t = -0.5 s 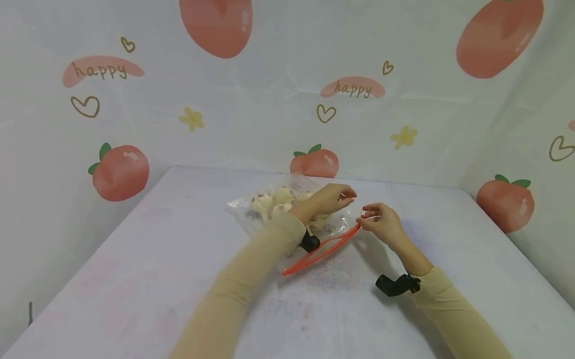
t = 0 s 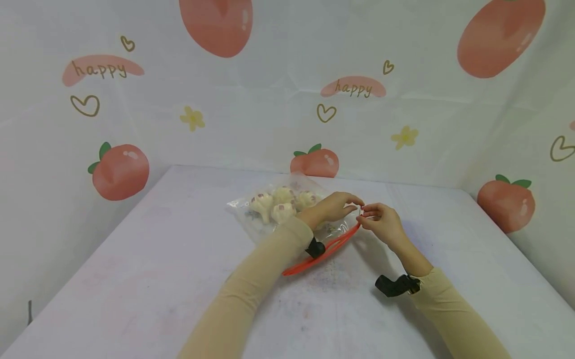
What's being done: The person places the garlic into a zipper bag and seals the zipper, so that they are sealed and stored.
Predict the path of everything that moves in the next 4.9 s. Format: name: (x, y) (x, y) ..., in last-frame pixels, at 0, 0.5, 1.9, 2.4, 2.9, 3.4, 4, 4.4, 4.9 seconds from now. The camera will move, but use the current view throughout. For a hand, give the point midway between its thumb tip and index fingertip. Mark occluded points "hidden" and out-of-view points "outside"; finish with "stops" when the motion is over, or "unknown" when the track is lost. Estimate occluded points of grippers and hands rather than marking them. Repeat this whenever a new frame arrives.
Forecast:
left hand: (359, 207) (360, 209) (358, 206) (356, 203) (356, 202) (354, 200) (353, 198) (351, 196) (347, 192)
right hand: (359, 215) (358, 214) (359, 218) (357, 222) (355, 226) (352, 230) (348, 234) (346, 236) (339, 243)

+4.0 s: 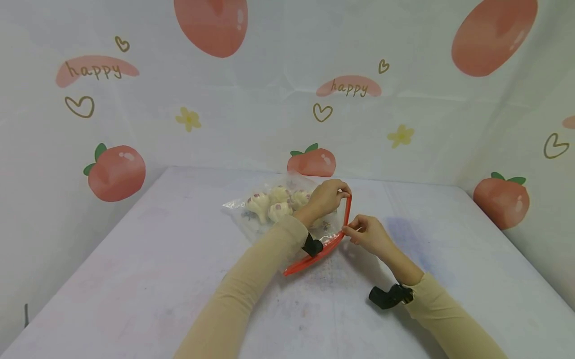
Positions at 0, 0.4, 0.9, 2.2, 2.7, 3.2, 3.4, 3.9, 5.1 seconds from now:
left hand: (350, 197) (348, 195) (344, 191) (335, 172) (333, 169) (332, 166) (328, 162) (328, 163) (249, 191)
right hand: (345, 233) (343, 235) (336, 242) (325, 260) (320, 269) (317, 275) (315, 279) (318, 260) (341, 229)

